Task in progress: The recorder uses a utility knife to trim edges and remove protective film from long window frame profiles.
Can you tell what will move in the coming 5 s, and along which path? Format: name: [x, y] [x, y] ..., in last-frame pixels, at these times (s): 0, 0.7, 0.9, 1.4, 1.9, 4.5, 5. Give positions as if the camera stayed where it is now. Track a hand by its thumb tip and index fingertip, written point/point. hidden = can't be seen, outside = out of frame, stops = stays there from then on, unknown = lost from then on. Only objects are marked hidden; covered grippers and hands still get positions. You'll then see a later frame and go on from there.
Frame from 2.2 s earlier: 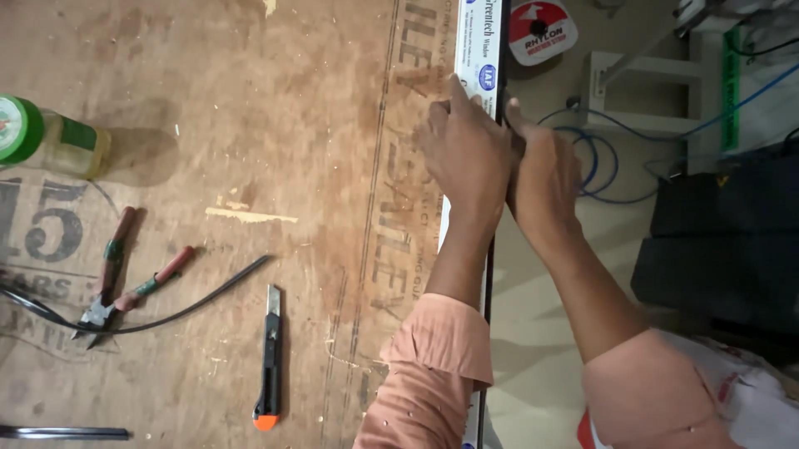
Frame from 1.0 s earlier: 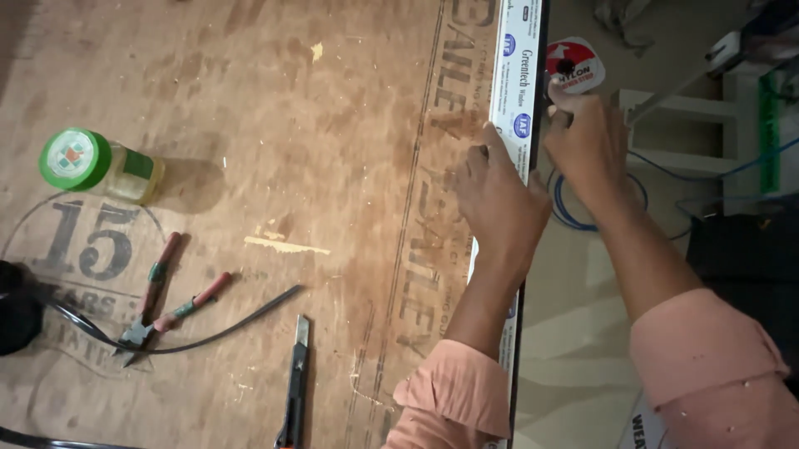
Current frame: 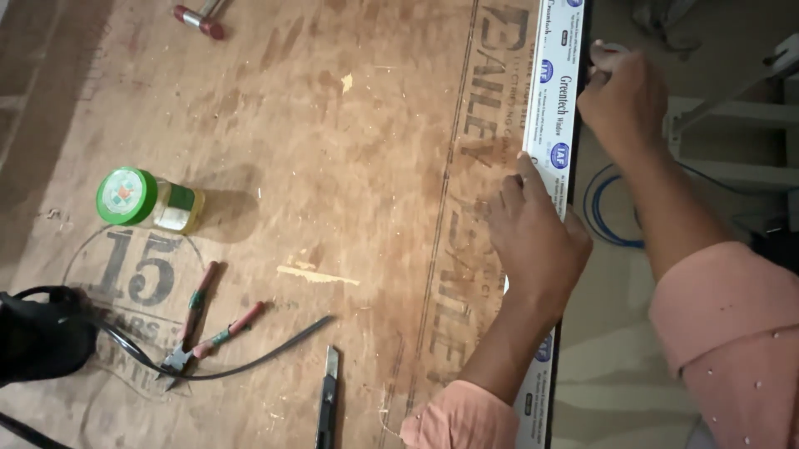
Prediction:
white window frame profile with printed film: [553, 156] [541, 128] [534, 115] [532, 93] [535, 87] hidden hidden
chisel with wooden handle: [593, 75] [594, 7] hidden hidden hidden outside [296, 417]
left hand: [563, 213]/[518, 155] [555, 201]/[511, 145] [550, 198]/[507, 139] [548, 194]/[505, 139] [556, 196]/[511, 139] unknown
right hand: [595, 57]/[591, 56] [594, 8]/outside outside unknown

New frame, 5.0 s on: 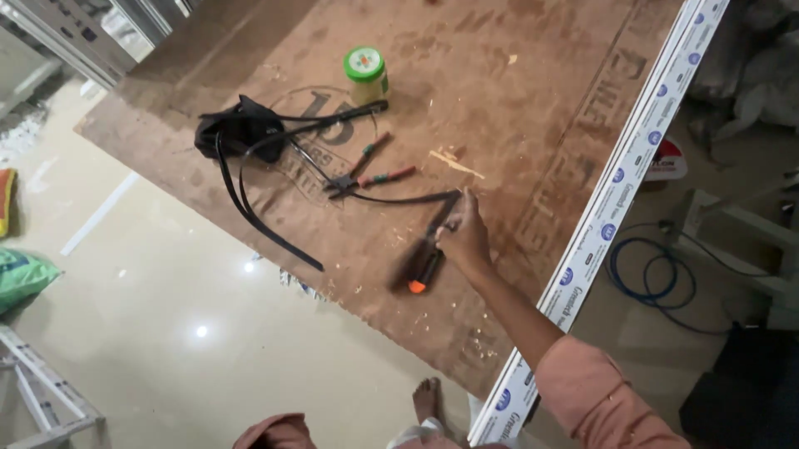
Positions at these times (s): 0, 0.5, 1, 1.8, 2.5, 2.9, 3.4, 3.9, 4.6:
white window frame profile with printed film: [602, 224] [602, 224] [602, 224] [602, 224] [668, 198] [686, 168] [675, 22] outside [622, 221]
black utility knife with orange end: [428, 264] [428, 264] [443, 267] [542, 306] [669, 387] [694, 352] [661, 327] [733, 355] outside
chisel with wooden handle: [424, 243] [398, 215] stops
right hand: [442, 235]/[468, 190] [428, 267]/[452, 222] [437, 275]/[450, 245] [529, 311]/[532, 293] [656, 381]/[647, 382] [676, 338]/[667, 340] [651, 326]/[640, 313] [683, 341]/[734, 291] [640, 397]/[645, 365]

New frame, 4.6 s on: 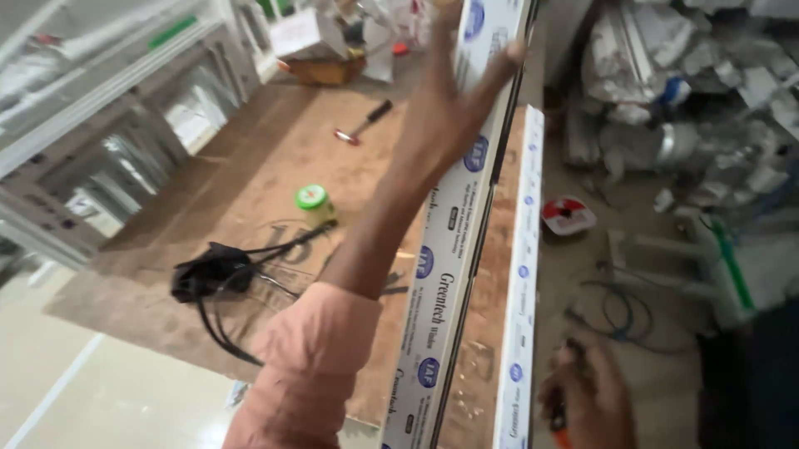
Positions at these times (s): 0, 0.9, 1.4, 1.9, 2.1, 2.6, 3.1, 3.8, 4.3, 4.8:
white window frame profile with printed film: [459, 206] [542, 247] [547, 236] [542, 253] [543, 264] [546, 279] [548, 263] [547, 190] [538, 130] [534, 124]
black utility knife with orange end: [562, 397] hidden hidden [565, 350] [596, 351] [605, 341] [628, 274] [607, 176] [594, 127] [574, 118]
left hand: [517, 57]/[464, 18] [558, 216]/[540, 200] [554, 200]/[537, 186] [563, 198]/[542, 183] [554, 218]/[528, 205] [559, 219]/[530, 206] [552, 213]/[528, 200] [549, 200]/[529, 194] [541, 130]/[528, 130] [537, 134]/[524, 134]

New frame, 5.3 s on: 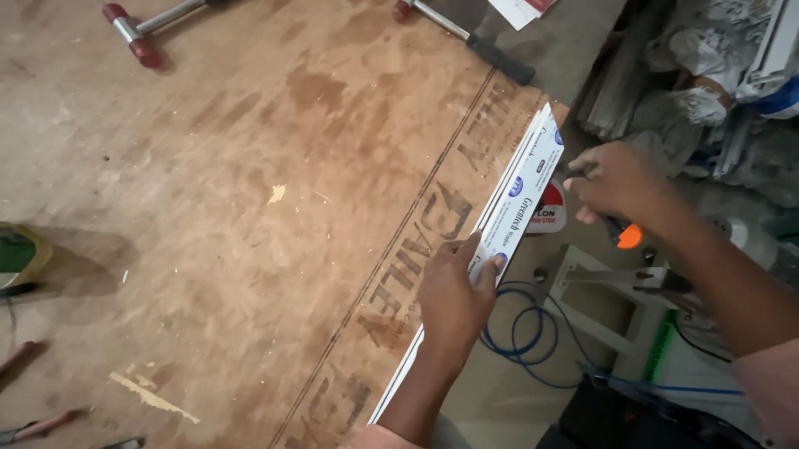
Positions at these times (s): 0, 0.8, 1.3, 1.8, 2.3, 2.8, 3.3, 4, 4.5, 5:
white window frame profile with printed film: [489, 249] [484, 256] [487, 268] [451, 358] outside outside outside outside outside outside
black utility knife with orange end: [602, 207] [570, 276] [526, 398] outside outside outside outside outside outside outside
left hand: [496, 260]/[477, 232] [492, 262]/[473, 233] [494, 270]/[476, 241] [481, 287]/[463, 254] outside/[343, 427] outside/[346, 447] outside/[346, 448] outside/[378, 448] unknown
right hand: [570, 187]/[573, 172] [530, 259]/[536, 242] [487, 372]/[495, 365] outside/[454, 432] outside/[438, 435] outside outside outside outside outside

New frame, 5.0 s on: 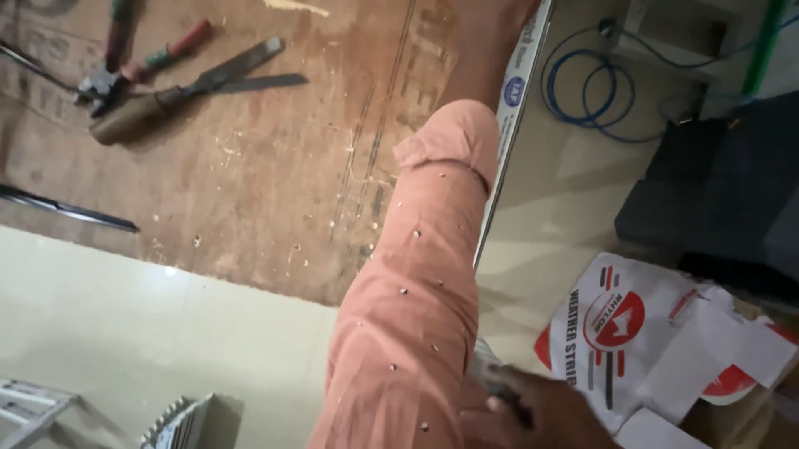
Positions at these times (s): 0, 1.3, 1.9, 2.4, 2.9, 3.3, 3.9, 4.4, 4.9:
white window frame profile with printed film: [514, 94] outside outside outside outside outside outside outside outside
black utility knife with orange end: [512, 400] outside outside outside outside outside outside outside outside
right hand: [491, 408]/[493, 373] outside outside outside outside outside outside outside outside

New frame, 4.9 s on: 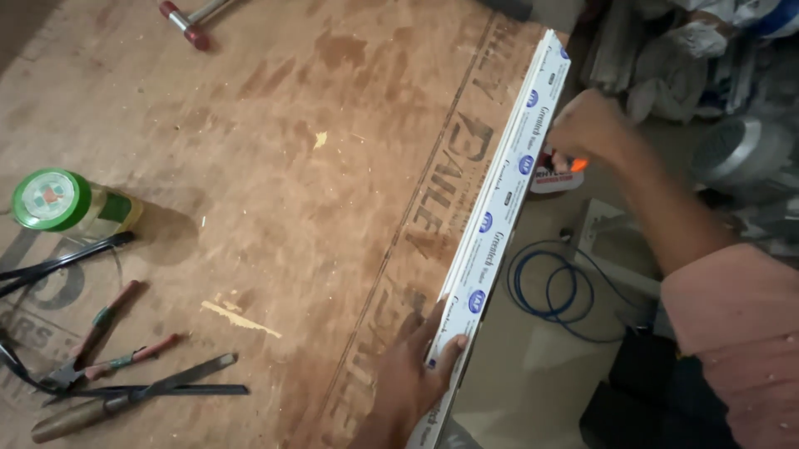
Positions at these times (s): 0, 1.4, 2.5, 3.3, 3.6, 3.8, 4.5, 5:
white window frame profile with printed film: [484, 256] [440, 430] outside outside outside outside outside outside
black utility knife with orange end: [564, 155] [488, 423] outside outside outside outside outside outside
left hand: [460, 341]/[444, 297] [466, 375]/[455, 324] [471, 385]/[458, 335] [474, 364]/[456, 330] [467, 359]/[446, 332] [462, 368]/[444, 342] [452, 330]/[436, 312] [448, 336]/[438, 315]
right hand: [552, 139]/[554, 150] [482, 409]/[491, 390] outside outside outside outside outside outside

